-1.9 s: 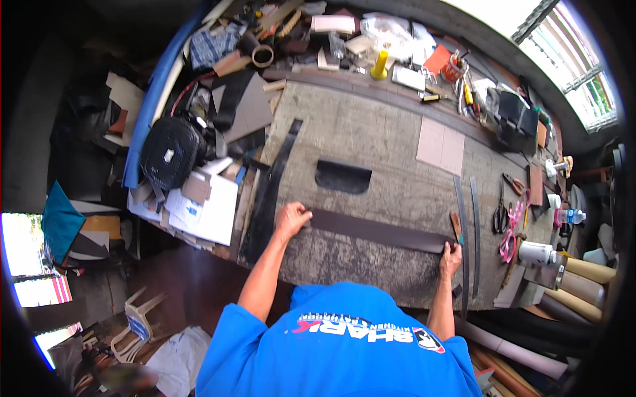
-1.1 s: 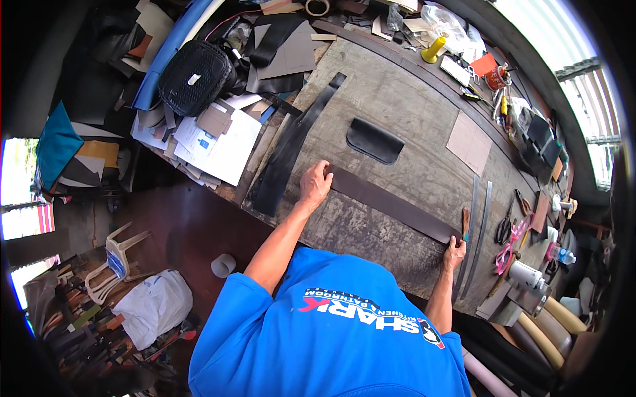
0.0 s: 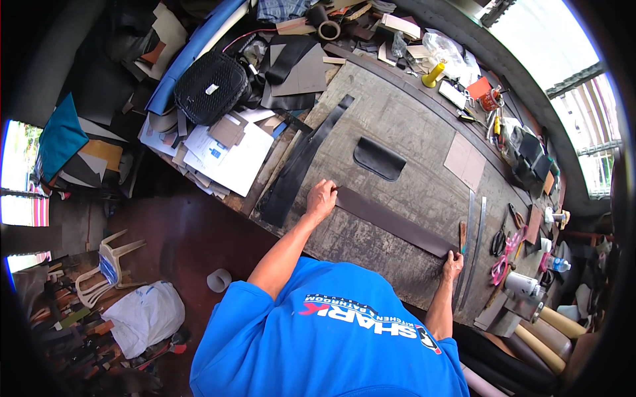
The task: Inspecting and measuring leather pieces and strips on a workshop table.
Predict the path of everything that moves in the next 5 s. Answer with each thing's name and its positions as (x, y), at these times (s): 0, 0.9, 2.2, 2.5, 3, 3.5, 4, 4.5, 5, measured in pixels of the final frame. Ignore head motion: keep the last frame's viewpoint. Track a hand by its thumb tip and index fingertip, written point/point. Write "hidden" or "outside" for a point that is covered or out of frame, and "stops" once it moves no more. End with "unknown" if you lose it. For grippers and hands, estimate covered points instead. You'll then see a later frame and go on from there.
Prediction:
long brown leather strip: (396, 224) (395, 221) (419, 172) (427, 104) (472, 106) (498, 119) (492, 121) (487, 124) (487, 124)
left hand: (337, 191)/(335, 188) (336, 189)/(331, 186) (347, 134)/(342, 133) (367, 75)/(362, 71) (415, 88)/(413, 86) (475, 148)/(475, 132) (360, 51)/(357, 50) (341, 26)/(338, 22) (336, 20)/(331, 16)
right hand: (452, 250)/(456, 252) (451, 252)/(453, 256) (473, 224)/(472, 225) (482, 160)/(482, 163) (527, 147)/(527, 149) (484, 145)/(487, 140) (477, 152)/(486, 146) stops

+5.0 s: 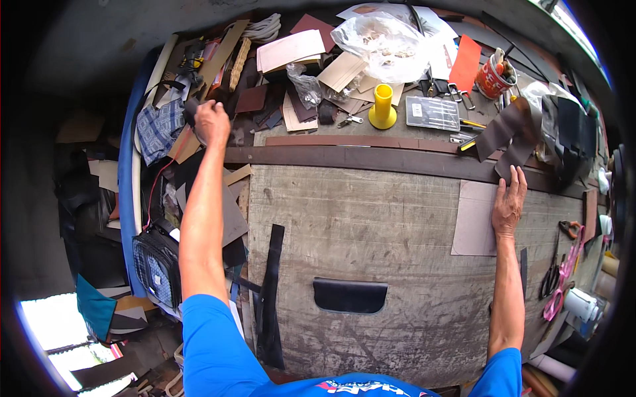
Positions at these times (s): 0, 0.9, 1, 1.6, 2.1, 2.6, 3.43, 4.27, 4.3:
brown rectangular lining piece: hidden (295, 390) (349, 385) (367, 396) outside stops
black rounded leather piece: (350, 295) (350, 295) (350, 295) (350, 295) (350, 295) (350, 295) (352, 351) (390, 330) (389, 330)
left hand: (221, 103)/(214, 101) (350, 311)/(366, 301) (372, 339)/(382, 331) (356, 353)/(368, 350) (400, 336)/(402, 316) (325, 297)/(309, 281) (363, 366)/(372, 343) (365, 326)/(359, 320) (365, 326)/(359, 320)
right hand: (506, 181)/(516, 166) (449, 295)/(458, 286) (416, 346)/(416, 344) (407, 319)/(414, 302) (403, 332)/(415, 317) (407, 331)/(420, 317) (415, 361)/(419, 332) (417, 338)/(420, 333) (417, 338)/(420, 333)

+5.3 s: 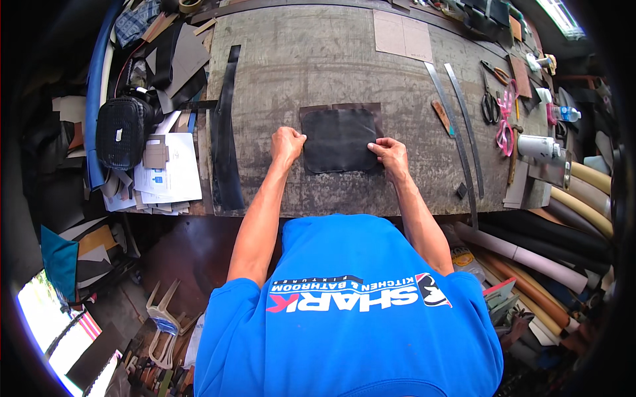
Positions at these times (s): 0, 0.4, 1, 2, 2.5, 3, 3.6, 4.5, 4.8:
left hand: (306, 137)/(301, 140) (309, 133)/(305, 136) (312, 135)/(306, 135) (307, 135)/(302, 135) (306, 136)/(304, 137) (307, 137)/(302, 135) (309, 137)/(309, 125) (353, 151)/(351, 123) (354, 155)/(352, 125)
right hand: (370, 144)/(376, 142) (371, 143)/(376, 141) (370, 143)/(375, 142) (368, 145)/(375, 143) (369, 145)/(377, 143) (369, 146)/(377, 144) (369, 146)/(377, 144) (382, 157)/(383, 148) (359, 188)/(374, 161)

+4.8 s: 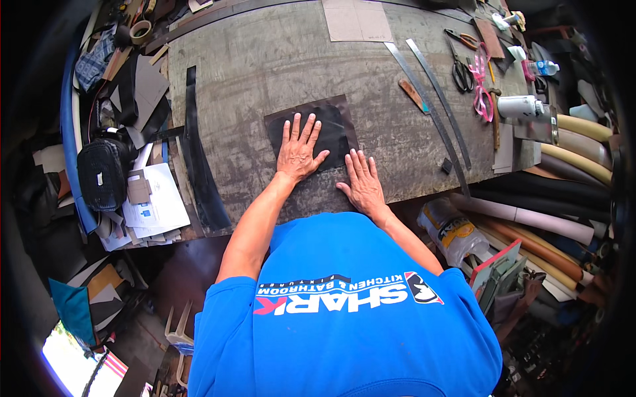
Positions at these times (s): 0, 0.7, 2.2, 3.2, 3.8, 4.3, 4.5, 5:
long wide steel ruler: (437, 116) (437, 116) (437, 116) (437, 116) (433, 103) (518, 158) (451, 130) (389, 127)
orange-handled leather knife: (413, 95) (413, 95) (413, 95) (461, 144) (467, 161) (547, 139) (441, 113) (410, 160)
left hand: (329, 152)/(320, 122) (320, 146)/(308, 120) (325, 145)/(325, 122) (328, 138)/(326, 115) (331, 138)/(328, 114) (330, 135)/(330, 117) (338, 140)/(333, 117) (350, 163)/(335, 121)
right hand: (341, 184)/(350, 155) (321, 138)/(322, 114) (399, 135)/(407, 121) (452, 149)/(461, 144) (467, 158)/(469, 157) (552, 148)/(556, 138) (450, 111)/(454, 101) (407, 164)/(418, 149)

